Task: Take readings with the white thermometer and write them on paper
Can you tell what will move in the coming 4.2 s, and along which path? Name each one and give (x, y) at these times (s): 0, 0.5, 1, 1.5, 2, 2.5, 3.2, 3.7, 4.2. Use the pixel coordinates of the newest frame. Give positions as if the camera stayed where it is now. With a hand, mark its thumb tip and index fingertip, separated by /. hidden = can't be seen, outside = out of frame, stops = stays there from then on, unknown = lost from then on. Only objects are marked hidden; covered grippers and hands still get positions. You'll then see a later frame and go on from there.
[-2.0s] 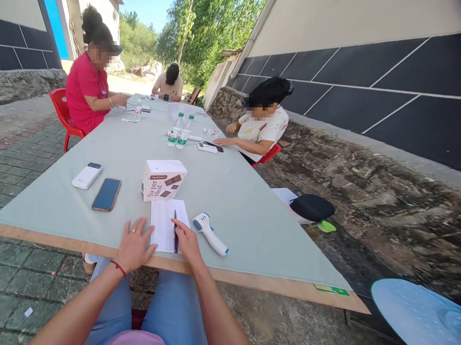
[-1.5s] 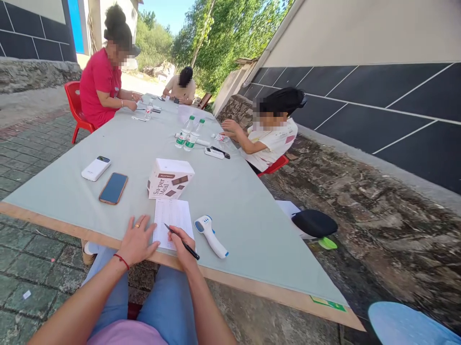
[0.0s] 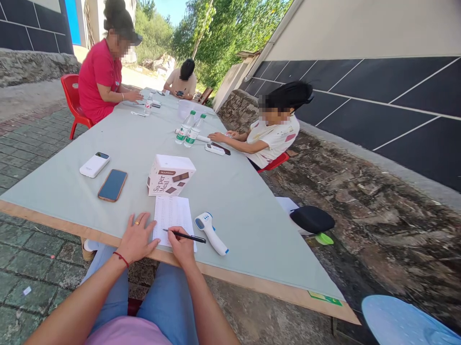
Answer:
black pen: (185, 235) (184, 236) (187, 236) (186, 236) (187, 235) (192, 239) (176, 224) stops
white and blue infrared thermometer: (211, 233) (211, 233) (211, 233) (211, 233) (211, 233) (211, 233) (206, 224) (201, 219) (162, 211)
Super Meal chocolate box: (171, 175) (171, 175) (171, 175) (171, 175) (171, 175) (171, 175) (169, 174) (158, 184) (157, 185)
left hand: (158, 239)/(156, 222) (158, 239)/(156, 223) (158, 239)/(155, 223) (158, 239)/(156, 223) (158, 239)/(156, 223) (157, 239)/(156, 223) (160, 190)/(153, 174) (146, 192)/(143, 186) (141, 189)/(140, 185)
right hand: (169, 232)/(167, 231) (169, 233)/(166, 233) (171, 232)/(168, 233) (170, 233)/(167, 233) (172, 232)/(169, 232) (175, 230)/(172, 230) (200, 230)/(207, 224) (193, 221)/(191, 218) (154, 212)/(154, 220)

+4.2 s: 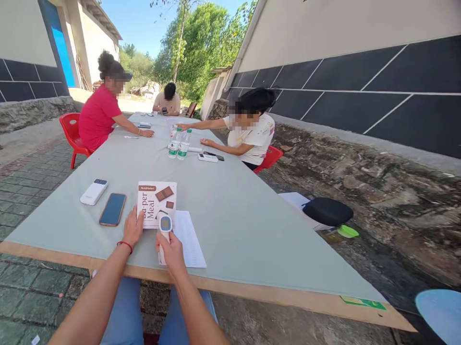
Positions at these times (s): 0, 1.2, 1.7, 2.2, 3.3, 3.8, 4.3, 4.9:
black pen: (175, 244) (175, 244) (175, 244) (175, 244) (187, 252) (185, 253) (189, 258) (187, 257)
white and blue infrared thermometer: (164, 231) (166, 230) (181, 240) (212, 230) (217, 241) stops
right hand: (157, 233)/(159, 241) (155, 236)/(156, 243) (163, 252)/(159, 253) (211, 239)/(214, 231) (189, 245)/(185, 242) (179, 245)/(175, 242) (175, 251)/(173, 252) (173, 252)/(172, 254)

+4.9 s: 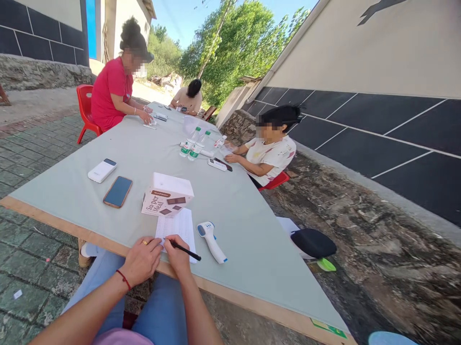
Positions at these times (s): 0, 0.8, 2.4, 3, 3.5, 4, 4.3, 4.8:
black pen: (182, 248) (183, 249) (185, 250) (186, 239) (191, 232) stops
white and blue infrared thermometer: (211, 241) (211, 241) (211, 241) (211, 241) (208, 231) (171, 228) (173, 225) (172, 225)
Super Meal chocolate box: (167, 195) (167, 195) (167, 195) (167, 195) (159, 190) (161, 193) stops
left hand: (160, 254)/(166, 250) (159, 254)/(165, 250) (159, 254)/(164, 250) (149, 215)/(139, 197) (149, 196)/(145, 190) (150, 197)/(149, 192) stops
right hand: (167, 241)/(165, 242) (169, 242)/(166, 243) (171, 242)/(168, 243) (187, 230)/(181, 221) (204, 236)/(208, 237) (161, 226)/(157, 234) (161, 222)/(157, 231) (161, 222)/(157, 230)

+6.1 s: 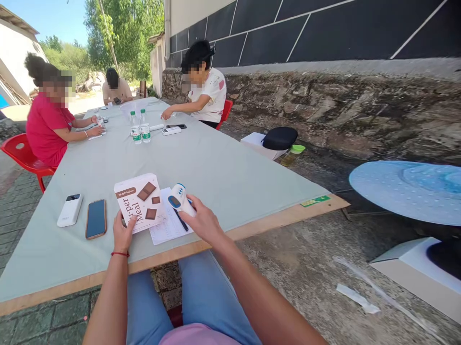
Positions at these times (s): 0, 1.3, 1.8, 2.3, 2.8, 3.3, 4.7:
black pen: (181, 218) (177, 226) stops
white and blue infrared thermometer: (181, 201) (205, 202) stops
Super Meal chocolate box: (139, 203) (140, 191) stops
left hand: (133, 215)/(127, 208) (154, 234)/(143, 225) stops
right hand: (182, 213)/(183, 199) (168, 223)/(165, 220) (165, 229)/(164, 231) stops

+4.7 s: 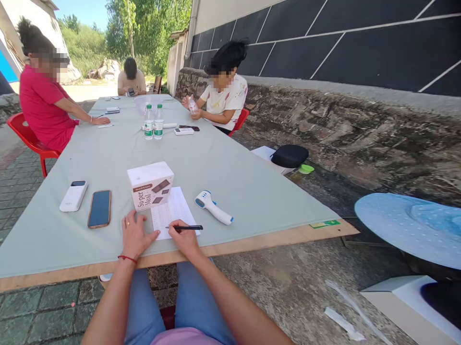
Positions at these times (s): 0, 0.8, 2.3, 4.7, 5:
black pen: (184, 227) (182, 217) stops
white and blue infrared thermometer: (213, 207) (213, 207) (160, 222) (213, 211) (213, 211)
Super Meal chocolate box: (151, 186) (151, 186) (147, 196) (145, 178) (146, 180)
left hand: (155, 231)/(146, 221) (151, 228)/(142, 219) (138, 208)/(134, 201) (139, 199)/(125, 189) (155, 232)/(153, 219)
right hand: (171, 227)/(169, 229) (191, 205)/(179, 195) (154, 223)/(155, 232) (181, 215)/(180, 210) (183, 214)/(175, 208)

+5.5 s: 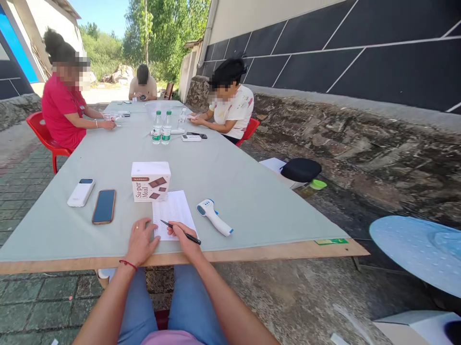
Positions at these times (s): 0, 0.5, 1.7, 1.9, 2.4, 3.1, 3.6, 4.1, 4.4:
black pen: (181, 232) (187, 235) (183, 236) (184, 236) (184, 237) (184, 236) (187, 236) (189, 237) (193, 239)
right hand: (172, 224)/(167, 223) (172, 229)/(169, 228) (168, 234)/(166, 236) (168, 233)/(167, 235) (169, 233)/(167, 236) (169, 233)/(168, 236) (171, 232)/(170, 234) (173, 231)/(172, 233) (179, 225)/(177, 222)

